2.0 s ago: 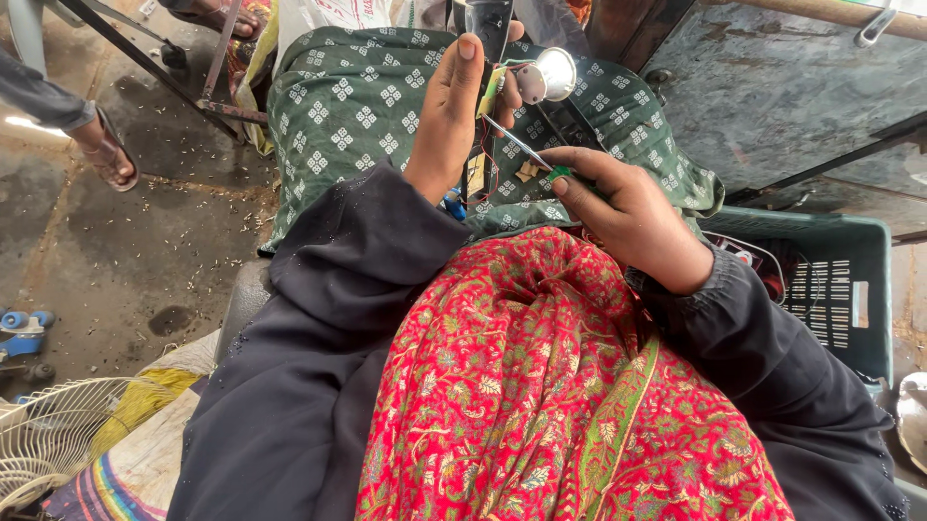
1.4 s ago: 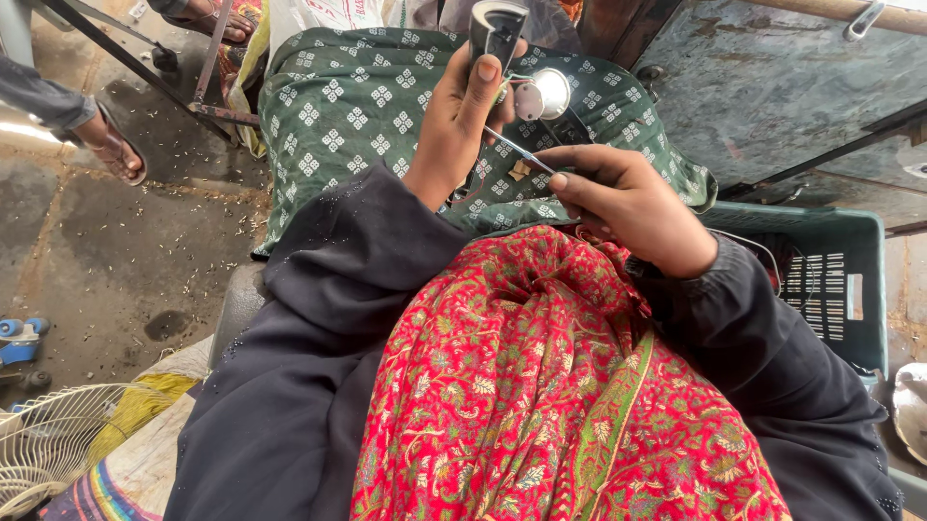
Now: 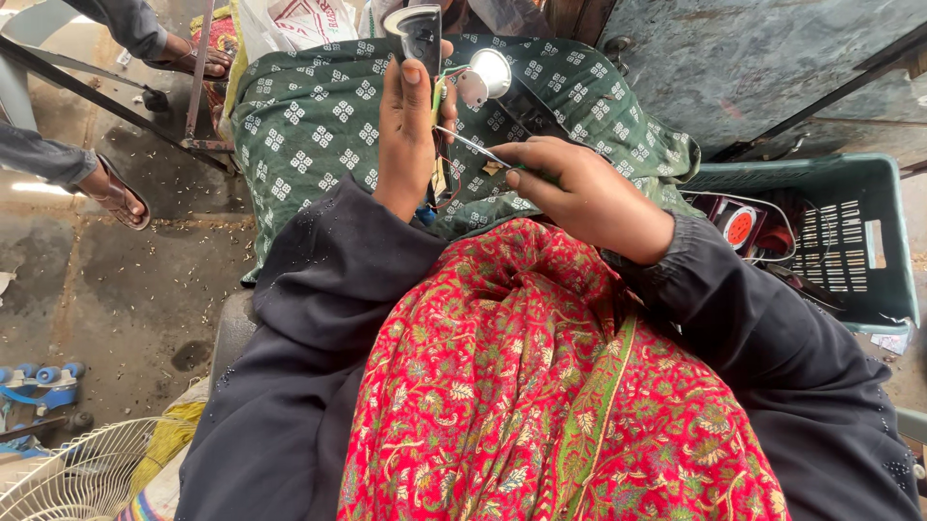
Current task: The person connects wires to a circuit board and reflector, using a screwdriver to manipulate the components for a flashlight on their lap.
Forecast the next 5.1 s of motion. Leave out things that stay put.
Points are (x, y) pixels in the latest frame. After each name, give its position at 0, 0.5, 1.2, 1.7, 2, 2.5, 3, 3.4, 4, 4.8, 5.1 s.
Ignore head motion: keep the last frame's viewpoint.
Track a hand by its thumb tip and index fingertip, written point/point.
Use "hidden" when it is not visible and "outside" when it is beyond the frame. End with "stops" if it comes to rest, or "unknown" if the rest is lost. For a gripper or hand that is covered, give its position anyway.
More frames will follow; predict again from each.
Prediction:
green-handled screwdriver: (500, 162) (497, 163) (498, 163) (490, 163) (478, 152) (497, 163) (504, 170) (485, 158) (490, 153) (488, 157) (500, 172)
silver flashlight reflector: (484, 77) (481, 75) (474, 78) (479, 91) (480, 81) (487, 78) (498, 97) (484, 88) (481, 85) (480, 86) (489, 89)
left hand: (407, 67)/(444, 50) (404, 66)/(442, 48) (404, 74)/(435, 58) (410, 76)/(446, 65) (407, 76)/(443, 65) (386, 61)/(443, 49) (420, 75)/(466, 64) (417, 72)/(451, 63) (416, 76)/(449, 66) (406, 73)/(446, 61) (424, 79)/(456, 66)

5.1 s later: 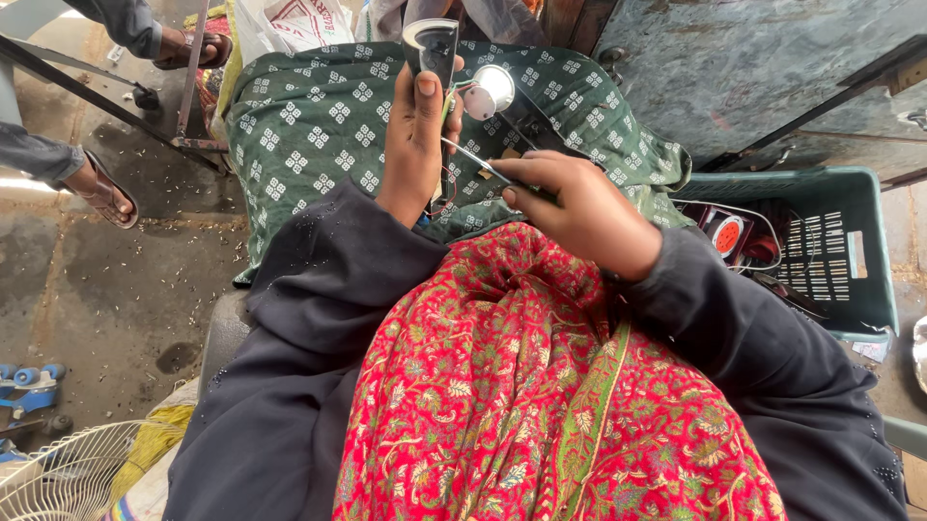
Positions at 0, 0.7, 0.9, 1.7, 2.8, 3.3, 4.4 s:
green-handled screwdriver: (498, 174) (497, 178) (474, 161) (526, 147) (504, 142) (493, 169) (497, 168)
black flashlight casing half with yellow pad: (443, 110) (443, 116) (439, 117) (434, 120) (469, 129) (408, 106) (428, 102)
silver flashlight reflector: (488, 91) (493, 97) (486, 91) (481, 71) (517, 79) (476, 72) (480, 79)
small green circuit board: (448, 110) (450, 113) (443, 111) (441, 105) hidden (416, 93) (438, 100)
blue cylindrical battery: hidden hidden hidden hidden (450, 227) (407, 216) (402, 219)
left hand: (424, 79)/(455, 68) (419, 82)/(459, 72) (411, 79)/(450, 69) (398, 62)/(449, 54) (458, 85)/(496, 77) (360, 48)/(438, 33) (410, 71)/(451, 39)
right hand: (505, 197)/(492, 164) (512, 200)/(487, 174) (514, 199)/(479, 149) (521, 163)/(521, 146) (494, 162)/(499, 130) (501, 188)/(479, 156) (511, 180)/(486, 174)

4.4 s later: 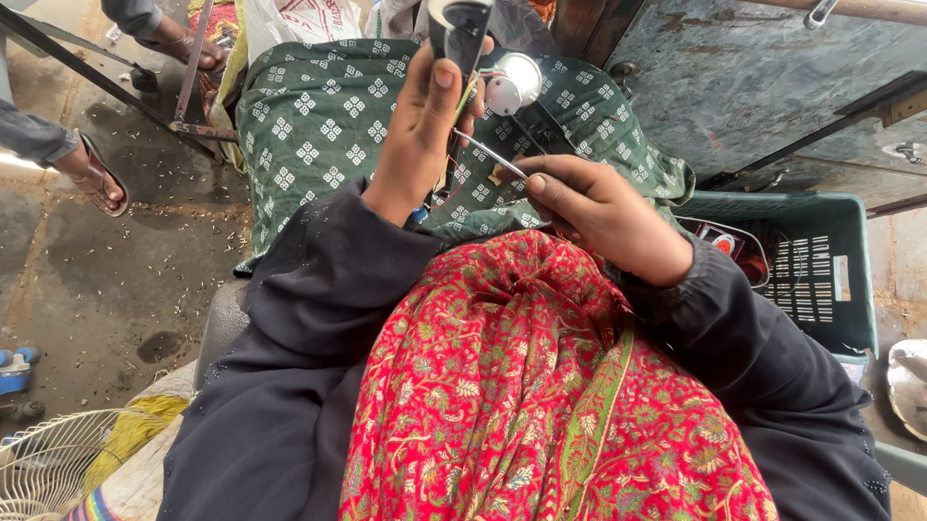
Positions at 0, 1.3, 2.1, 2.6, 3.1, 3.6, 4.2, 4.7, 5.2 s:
green-handled screwdriver: (517, 172) (518, 168) (541, 181) (508, 163) (508, 161) (524, 166) (532, 156) (532, 158) (520, 164)
silver flashlight reflector: (511, 84) (505, 82) (523, 91) (513, 90) (504, 83) (501, 80) (495, 76) (495, 71) (506, 80)
left hand: (446, 69)/(484, 42) (456, 77)/(478, 52) (461, 77)/(492, 56) (464, 80)/(485, 58) (453, 77)/(472, 53) (457, 77)/(474, 54) (451, 74)/(469, 49) (446, 73)/(466, 42) (461, 80)/(480, 50)
right hand: (531, 185)/(504, 178) (535, 194)/(517, 160) (541, 209)/(529, 169) (543, 199)/(519, 152) (530, 190)/(514, 154) (540, 188)/(530, 161) (543, 174)/(540, 147) (540, 175)/(537, 144) (526, 188)/(527, 157)

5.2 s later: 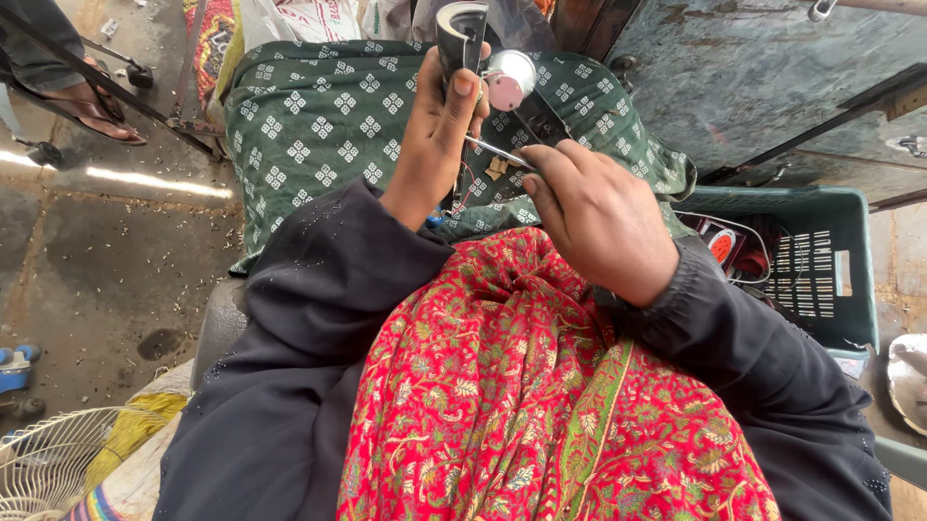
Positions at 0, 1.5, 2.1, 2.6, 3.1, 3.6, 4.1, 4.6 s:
green-handled screwdriver: (523, 164) (491, 157) (497, 134) (493, 122) (489, 104) (550, 75) (616, 98) (590, 122)
black flashlight casing half with yellow pad: (465, 98) (392, 109) (372, 85) (365, 98) (382, 129) (446, 96) stops
silver flashlight reflector: (508, 80) (437, 82) (420, 116) (432, 115) (481, 106) (527, 75) (577, 101) (564, 138)
small green circuit board: hidden (421, 107) (383, 123) (384, 139) (464, 153) (510, 143) (488, 133) (511, 167)
blue cylindrical battery: (435, 220) (419, 216) (409, 221) (400, 227) (420, 214) (470, 197) hidden hidden
left hand: (464, 79)/(482, 49) (412, 66)/(420, 63) (393, 71)/(391, 72) (377, 66)/(409, 69) (385, 85)/(400, 103) (495, 156)/(507, 125) (505, 161)/(496, 142) (519, 188)/(523, 176)
right hand: (529, 187)/(530, 156) (500, 170)/(498, 152) (512, 152)/(506, 122) unknown

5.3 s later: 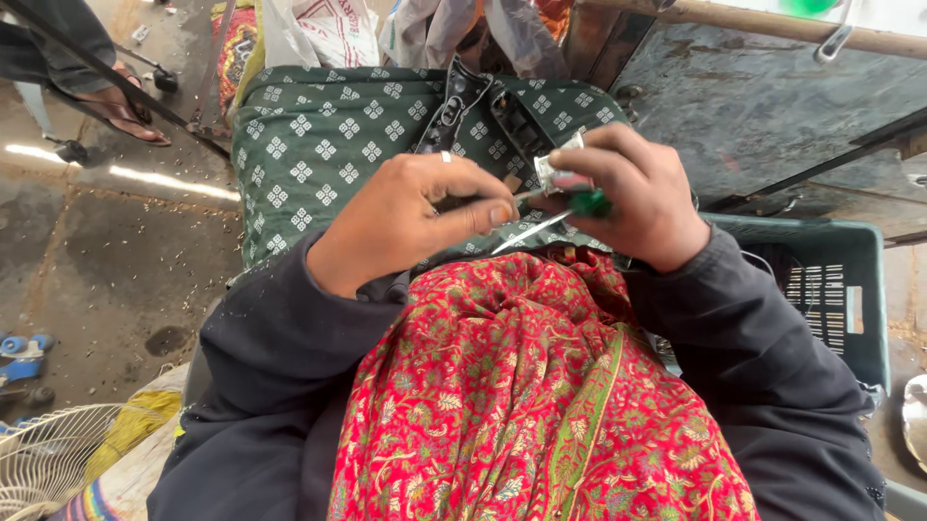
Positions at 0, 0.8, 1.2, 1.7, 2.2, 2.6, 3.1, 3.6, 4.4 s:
green-handled screwdriver: (566, 213) (563, 209) (555, 201) (538, 182) (486, 212) stops
silver flashlight reflector: (561, 164) (548, 156) (549, 158) (475, 77) (564, 196) (565, 204) (582, 237) (567, 303) (542, 230)
blue cylindrical battery: hidden hidden (460, 232) (441, 229) hidden hidden hidden (440, 246) hidden
left hand: (507, 215)/(510, 198) (532, 208)/(522, 211) (506, 175)/(517, 199) (455, 126)/(482, 138) (523, 204)/(523, 192) (533, 221)/(525, 208) (550, 263)/(545, 249) (531, 330)/(516, 330) (497, 262)/(511, 247)
right hand: (556, 204)/(557, 154) (562, 159)/(558, 151) (550, 180)/(539, 143) (535, 196)/(542, 165) (562, 211)/(546, 162) (563, 262)/(564, 163) (562, 268)/(556, 221) (584, 324)/(539, 285) (530, 253)/(527, 223)

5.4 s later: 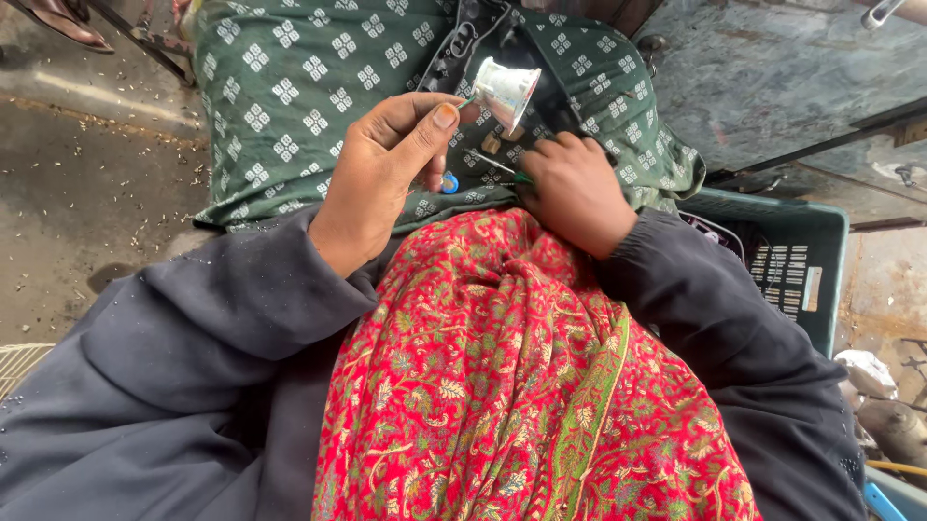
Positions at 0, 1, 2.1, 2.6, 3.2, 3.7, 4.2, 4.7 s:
silver flashlight reflector: (504, 93) hidden hidden (443, 44) (549, 187) (565, 230) (532, 248) (455, 272)
small green circuit board: hidden (359, 69) (362, 180) (374, 202) hidden hidden hidden hidden
blue cylindrical battery: (448, 182) (524, 176) (515, 227) (532, 236) hidden hidden (426, 205) (426, 205)
left hand: (441, 112)/(466, 110) outside/(268, 37) (302, 24)/(353, 89) (325, 45)/(371, 100) (494, 181)/(506, 186) (505, 249)/(515, 232) (489, 279)/(503, 267) (427, 315)/(453, 293)
right hand: (526, 188)/(533, 171) (511, 199)/(509, 182) (518, 248)/(498, 217) (526, 253)/(530, 222) (518, 264)/(543, 125) (537, 245)/(527, 200) (536, 262)/(516, 214) (596, 242)/(583, 197)

